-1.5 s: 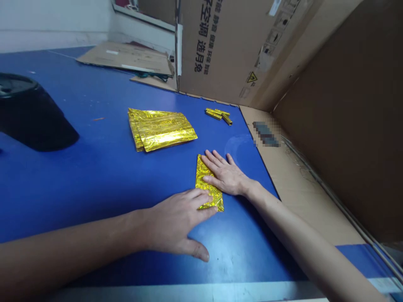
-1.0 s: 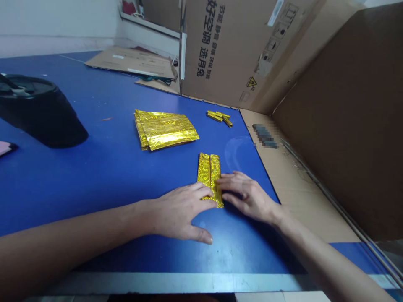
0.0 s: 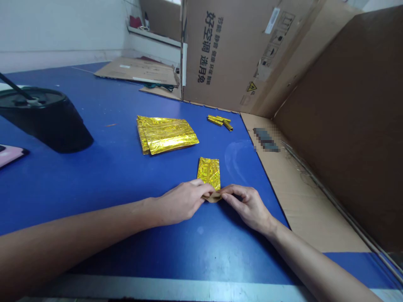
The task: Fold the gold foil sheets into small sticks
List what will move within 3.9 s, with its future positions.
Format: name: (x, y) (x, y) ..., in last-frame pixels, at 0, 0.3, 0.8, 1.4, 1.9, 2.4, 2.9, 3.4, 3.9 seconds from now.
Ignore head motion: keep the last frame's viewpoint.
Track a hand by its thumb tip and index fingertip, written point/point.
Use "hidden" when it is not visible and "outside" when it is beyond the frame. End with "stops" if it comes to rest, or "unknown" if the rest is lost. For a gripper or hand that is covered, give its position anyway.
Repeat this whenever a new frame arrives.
left hand: (204, 198)/(215, 197) (204, 190)/(213, 188) (202, 190)/(214, 187) (205, 190)/(208, 174) (200, 189)/(198, 191) (197, 186)/(201, 181) (196, 186)/(200, 181) (195, 188)/(201, 186) (194, 188)/(201, 186)
right hand: (225, 195)/(218, 199) (221, 198)/(217, 196) (219, 192)/(216, 194) (218, 193)/(214, 188) (218, 194)/(214, 188) (220, 193)/(217, 188) (221, 193)/(218, 189) (220, 192)/(213, 189) (221, 191)/(214, 188)

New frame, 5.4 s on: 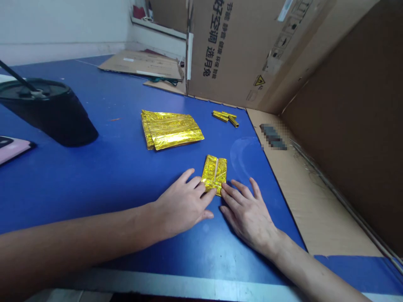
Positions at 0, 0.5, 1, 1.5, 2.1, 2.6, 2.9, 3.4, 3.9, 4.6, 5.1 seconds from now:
folded gold foil sheet: (215, 175) (216, 176) (226, 187) (227, 192) (228, 191) (228, 189) (229, 190) (229, 190) (227, 191) stops
left hand: (212, 213)/(215, 192) (206, 229)/(211, 194) (201, 208)/(210, 189) (214, 205)/(210, 187) (215, 210)/(211, 189) (213, 204)/(210, 191) (213, 205)/(213, 187) (214, 205)/(213, 186) (210, 202)/(216, 187) stops
right hand: (222, 206)/(218, 192) (215, 220)/(216, 195) (201, 252)/(213, 207) (202, 261)/(206, 215) (214, 246)/(211, 212) (213, 246)/(211, 214) (213, 253)/(210, 216) (228, 227)/(219, 207) (234, 217)/(225, 202) (237, 190)/(240, 194) (237, 190)/(226, 182)

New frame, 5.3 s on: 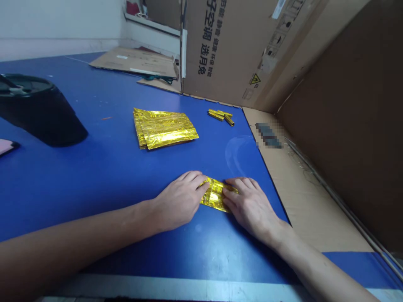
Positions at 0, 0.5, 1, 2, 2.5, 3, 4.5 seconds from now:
folded gold foil sheet: (219, 195) (216, 199) (214, 199) (209, 195) (206, 196) (209, 206) (206, 207)
left hand: (201, 196)/(209, 185) (209, 209)/(211, 187) (215, 242)/(212, 188) (199, 262)/(204, 201) (198, 263)/(204, 202) (194, 206)/(198, 189) (197, 208)/(196, 192)
right hand: (226, 197)/(222, 194) (228, 203)/(215, 190) (224, 203)/(210, 187) (215, 206)/(209, 186) (209, 199)/(202, 181) (215, 198)/(212, 184) (209, 207)/(206, 185)

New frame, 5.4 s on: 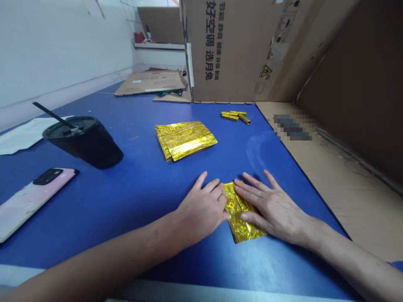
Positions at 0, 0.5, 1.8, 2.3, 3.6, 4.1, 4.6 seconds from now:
folded gold foil sheet: (241, 211) (239, 212) (243, 211) (242, 212) (241, 199) (239, 196) (236, 196)
left hand: (230, 214)/(225, 195) (231, 215)/(226, 193) (234, 228)/(228, 197) (240, 236)/(236, 192) (233, 229)/(231, 188) (234, 224)/(230, 184) (226, 219)/(227, 186)
right hand: (242, 216)/(232, 189) (240, 225)/(231, 190) (251, 221)/(237, 190) (250, 221)/(239, 190) (253, 206)/(243, 179) (264, 195)/(246, 186) (259, 209)/(242, 186)

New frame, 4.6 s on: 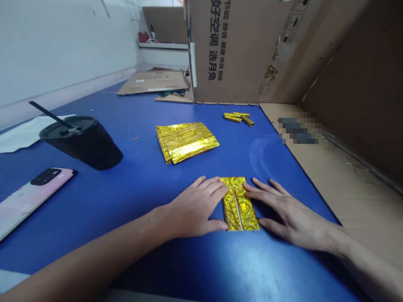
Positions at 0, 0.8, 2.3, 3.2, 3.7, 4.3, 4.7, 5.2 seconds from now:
folded gold foil sheet: (238, 203) (238, 203) (239, 193) (239, 194) (238, 194) (241, 193) stops
left hand: (227, 227)/(228, 191) (229, 237)/(226, 207) (230, 207)/(224, 208) (231, 201)/(220, 205) (231, 201)/(219, 205) (231, 200)/(219, 203) (232, 199)/(220, 202) (231, 196)/(220, 199)
right hand: (262, 218)/(244, 192) (257, 214)/(246, 208) (253, 206)/(251, 210) (253, 205)/(256, 213) (254, 205)/(259, 214) (255, 205)/(261, 215) (255, 206)/(259, 209) (254, 212)/(254, 218)

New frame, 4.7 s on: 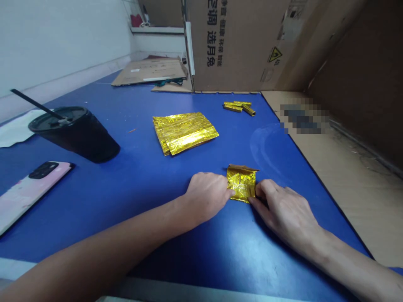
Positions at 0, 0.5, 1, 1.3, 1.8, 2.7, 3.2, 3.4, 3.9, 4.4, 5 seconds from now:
folded gold foil sheet: (241, 184) (243, 184) (242, 182) (241, 182) (243, 182) (243, 183) (242, 183) (243, 184) (240, 189) (236, 192) (236, 191)
left hand: (231, 190)/(219, 193) (230, 187)/(219, 190) (227, 182)/(216, 182) (227, 181)/(220, 176) (227, 194)/(227, 185) (228, 187)/(225, 183) (221, 184)/(225, 182) (222, 184)/(225, 181) (224, 187)/(223, 187) (233, 203)/(227, 186) (229, 200)/(234, 188)
right hand: (255, 196)/(259, 199) (253, 202)/(254, 208) (245, 222)/(236, 206) (242, 226)/(235, 210) (242, 227)/(234, 207) (244, 229)/(227, 210) (246, 234)/(226, 210) (249, 251)/(231, 216) (243, 279)/(223, 230) (253, 198)/(238, 180) (237, 222)/(236, 182)

